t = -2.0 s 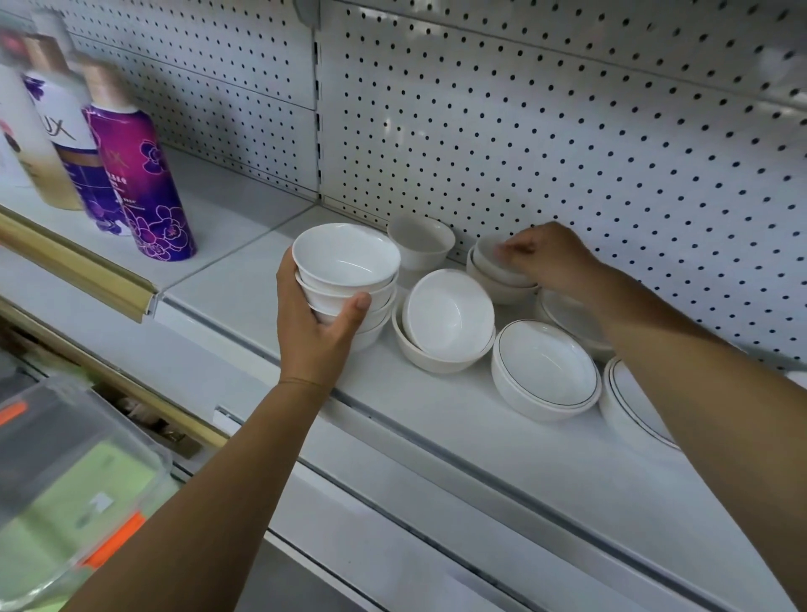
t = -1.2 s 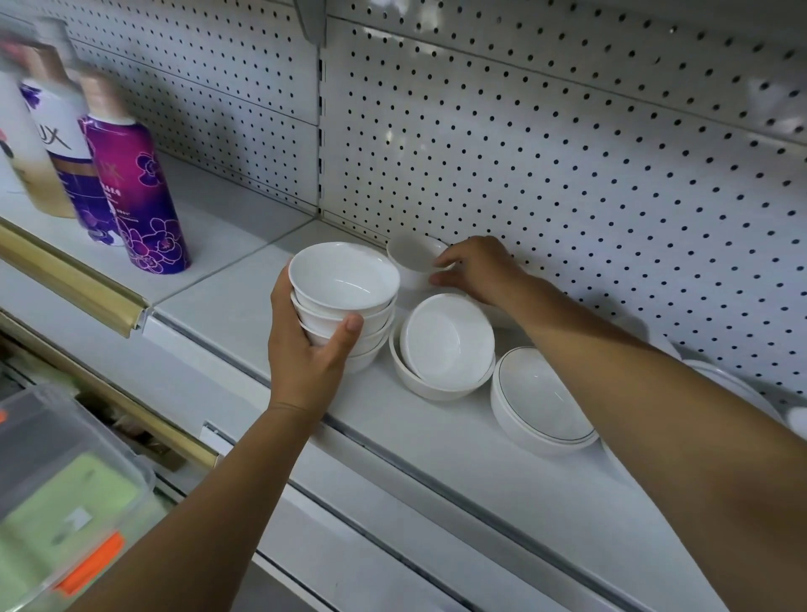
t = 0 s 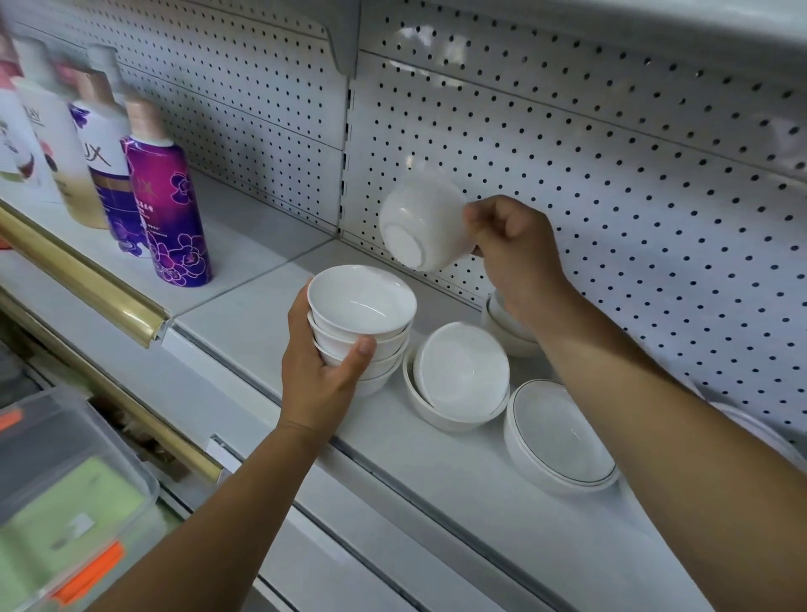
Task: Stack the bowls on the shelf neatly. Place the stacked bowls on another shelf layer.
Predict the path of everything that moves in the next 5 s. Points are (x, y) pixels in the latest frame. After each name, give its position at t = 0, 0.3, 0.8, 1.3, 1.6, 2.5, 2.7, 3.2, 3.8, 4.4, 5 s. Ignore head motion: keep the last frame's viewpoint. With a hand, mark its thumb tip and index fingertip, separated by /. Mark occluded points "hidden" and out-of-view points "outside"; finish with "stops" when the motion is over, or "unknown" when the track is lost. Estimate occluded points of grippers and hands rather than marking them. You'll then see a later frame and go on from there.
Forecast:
stack of plain white bowls: (361, 328) (361, 328) (361, 328) (361, 328) (361, 328) (346, 364) (354, 387) outside hidden hidden hidden
plain white bowl: (425, 223) (369, 260) (358, 287) (364, 287) (364, 287) (350, 303) (351, 311) outside hidden hidden hidden
left hand: (367, 332)/(317, 280) (366, 331)/(319, 280) (358, 328)/(320, 277) (341, 316)/(323, 278) (326, 285)/(341, 271) (317, 335)/(319, 294) (312, 357)/(317, 310) outside unknown
right hand: (465, 210)/(461, 220) (410, 259)/(410, 266) (396, 297)/(390, 306) (406, 320)/(418, 276) (353, 417)/(383, 374) (330, 408)/(381, 368) (347, 435)/(406, 376) outside unknown

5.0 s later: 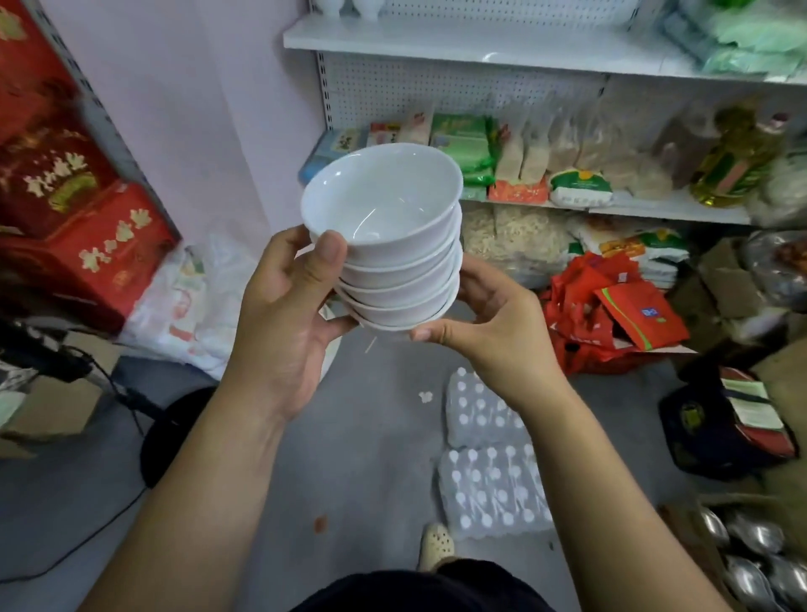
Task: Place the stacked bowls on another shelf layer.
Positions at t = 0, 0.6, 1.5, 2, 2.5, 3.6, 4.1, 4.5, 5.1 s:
stack of plain white bowls: (398, 289) (395, 154) (386, 49) (421, 9) outside outside outside outside outside
plain white bowl: (382, 203) (388, 90) (384, 5) outside outside outside outside outside outside
left hand: (347, 239)/(339, 238) (373, 97)/(358, 121) (373, 5)/(367, 30) outside outside outside outside (390, 27)/(375, 31) (385, 27)/(370, 27)
right hand: (416, 335)/(439, 261) (408, 198)/(419, 155) (394, 91)/(405, 61) (426, 47)/(433, 20) (424, 13)/outside (422, 26)/(426, 13) (408, 19)/outside (399, 15)/outside (395, 7)/outside

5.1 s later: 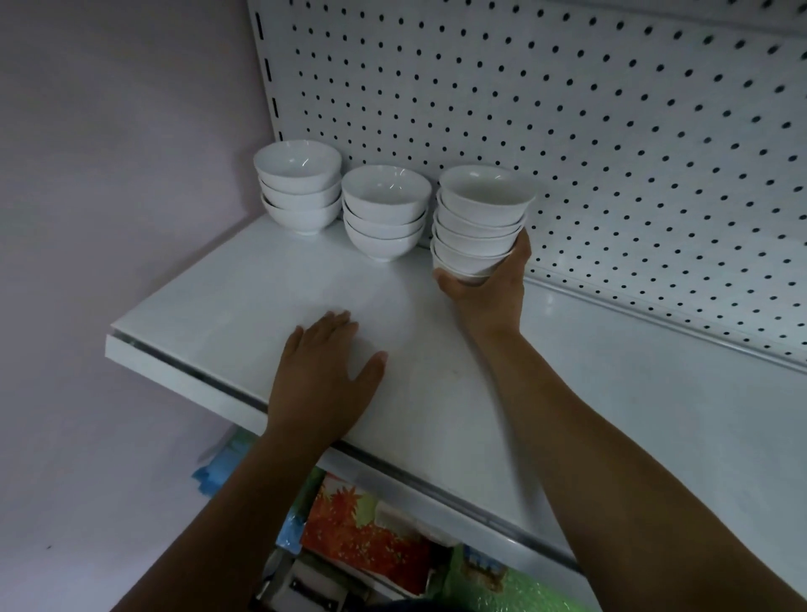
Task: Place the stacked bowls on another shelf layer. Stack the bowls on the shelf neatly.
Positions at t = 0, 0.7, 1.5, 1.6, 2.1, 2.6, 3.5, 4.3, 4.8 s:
left hand: (381, 348)/(352, 314) (393, 373)/(364, 347) outside outside unknown
right hand: (434, 273)/(514, 224) (475, 355)/(522, 300) outside outside unknown

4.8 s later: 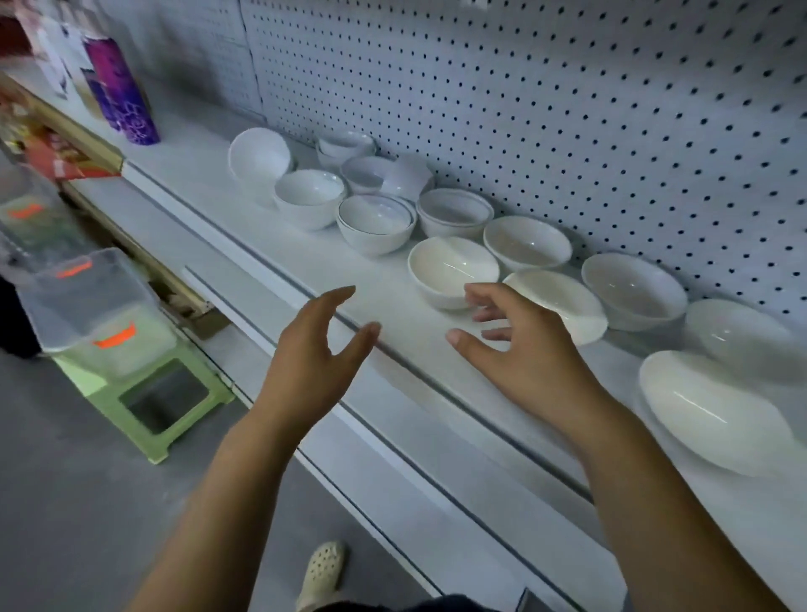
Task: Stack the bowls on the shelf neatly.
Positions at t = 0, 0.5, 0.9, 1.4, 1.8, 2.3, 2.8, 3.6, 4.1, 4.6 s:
small white bowl with dark rim line: (455, 209) (455, 209) (455, 209) (452, 208) (455, 212) (393, 197) (362, 284) (377, 284) stops
left hand: (378, 322)/(353, 280) (363, 242)/(361, 228) (355, 238)/(365, 233) (358, 241)/(366, 231) (357, 239)/(360, 226) (323, 217)/(330, 204) (317, 273)/(332, 254) (323, 281)/(343, 257) stops
right hand: (449, 333)/(463, 290) (426, 217)/(439, 210) (424, 211)/(440, 229) (430, 231)/(443, 231) (444, 199)/(452, 209) (396, 186)/(386, 178) (357, 288)/(350, 295) (367, 228)/(380, 220) (354, 239)/(368, 243) (378, 205)/(377, 216)

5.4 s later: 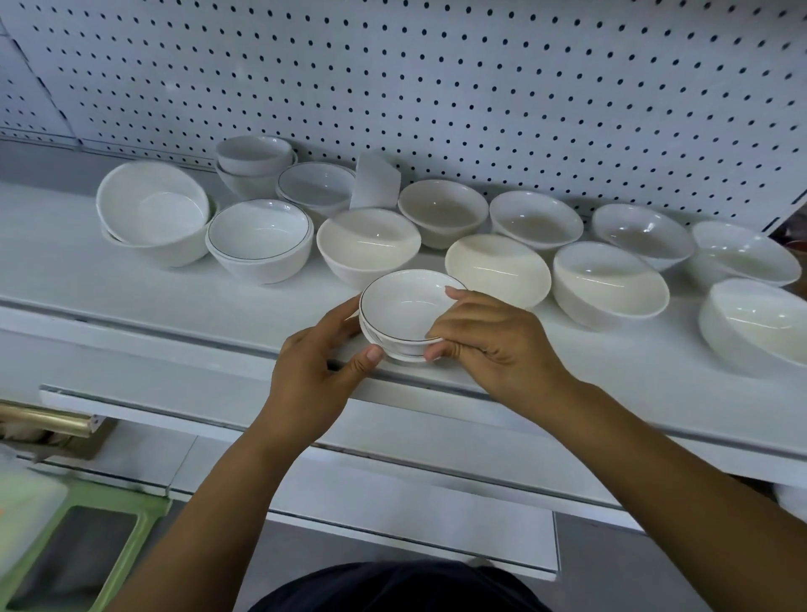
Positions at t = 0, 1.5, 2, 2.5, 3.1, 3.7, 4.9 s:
small white bowl with dark rim line: (409, 348) (401, 347) (389, 339) (397, 348) (393, 347) (418, 350) (425, 350)
small white bowl with dark rim line: (411, 310) (412, 307) (409, 305) (413, 330) (400, 331) (417, 338) (423, 343)
small white bowl with dark rim line: (258, 231) (265, 224) (287, 213) (391, 276) (405, 294) (412, 295) (414, 295)
left hand: (376, 346)/(369, 293) (279, 242)/(276, 259) (281, 240)/(291, 241) (383, 303)/(390, 306) (407, 352)/(365, 275) (394, 325)/(378, 272) (391, 321)/(376, 276)
right hand: (441, 330)/(433, 342) (366, 333)/(472, 292) (367, 339)/(461, 291) (454, 306)/(452, 293) (465, 294)/(475, 281) (344, 205)/(348, 201) (311, 177)/(335, 187)

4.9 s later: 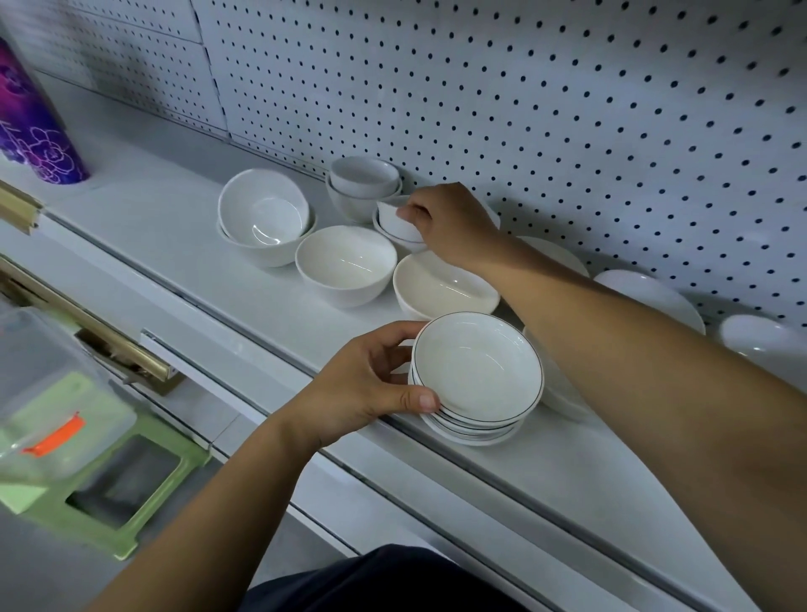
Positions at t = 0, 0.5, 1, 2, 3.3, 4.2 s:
small white bowl with dark rim line: (472, 433) (468, 432) (457, 429) (432, 417) (431, 412) (509, 499)
small white bowl with dark rim line: (473, 421) (470, 420) (460, 418) (440, 405) (438, 403) (519, 491)
small white bowl with dark rim line: (477, 370) (475, 368) (475, 369) (448, 393) (446, 393) (531, 482)
small white bowl with dark rim line: (402, 220) (419, 195) (484, 259) (480, 355) (480, 358) (592, 433)
left hand: (443, 394)/(443, 332) (438, 397)/(444, 331) (436, 400)/(444, 332) (420, 365)/(439, 334) (417, 375)/(462, 305) (509, 450)/(566, 344)
right hand: (407, 211)/(428, 228) (452, 161)/(456, 194) (549, 231)/(530, 240) (519, 412)/(492, 383) (426, 436)/(521, 390) (508, 517)/(661, 489)

